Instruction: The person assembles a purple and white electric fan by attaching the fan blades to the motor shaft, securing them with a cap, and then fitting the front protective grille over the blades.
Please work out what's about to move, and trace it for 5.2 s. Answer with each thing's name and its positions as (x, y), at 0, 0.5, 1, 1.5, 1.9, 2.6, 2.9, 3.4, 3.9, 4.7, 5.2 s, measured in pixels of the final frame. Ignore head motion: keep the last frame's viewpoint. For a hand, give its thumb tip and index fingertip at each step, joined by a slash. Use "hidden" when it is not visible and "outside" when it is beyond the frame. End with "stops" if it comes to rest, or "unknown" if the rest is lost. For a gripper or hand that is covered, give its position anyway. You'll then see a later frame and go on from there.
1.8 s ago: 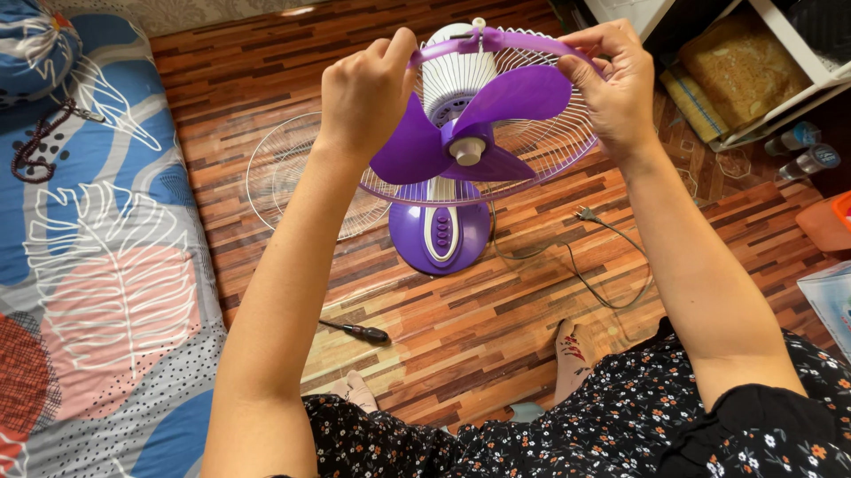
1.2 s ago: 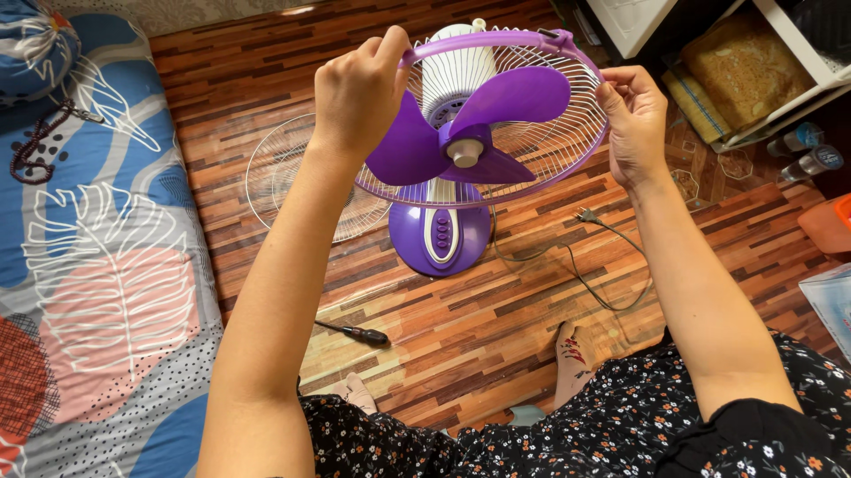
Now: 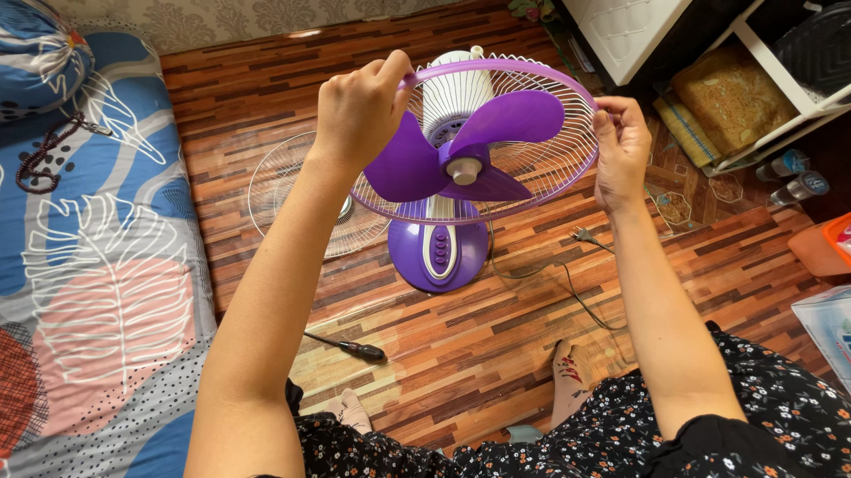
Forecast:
right hand: (599, 113)/(594, 107) (584, 104)/(590, 91) (489, 73)/(487, 55) (551, 78)/(552, 70) (587, 104)/(588, 96) (586, 105)/(592, 90) (469, 80)/(470, 62) (489, 78)/(490, 57) (578, 81)/(569, 77) (506, 77)/(519, 54) (464, 84)/(471, 69)

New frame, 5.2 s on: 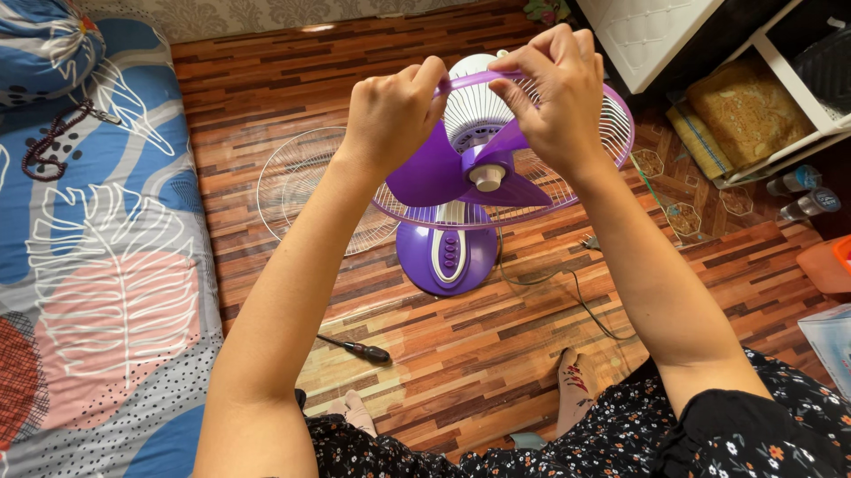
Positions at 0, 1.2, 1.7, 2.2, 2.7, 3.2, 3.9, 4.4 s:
right hand: (490, 88)/(498, 73) (623, 112)/(620, 109) (470, 86)/(467, 73) (491, 81)/(495, 72) (557, 78)/(562, 69) (619, 106)/(618, 100) (471, 95)/(472, 72) (489, 91)/(485, 75)

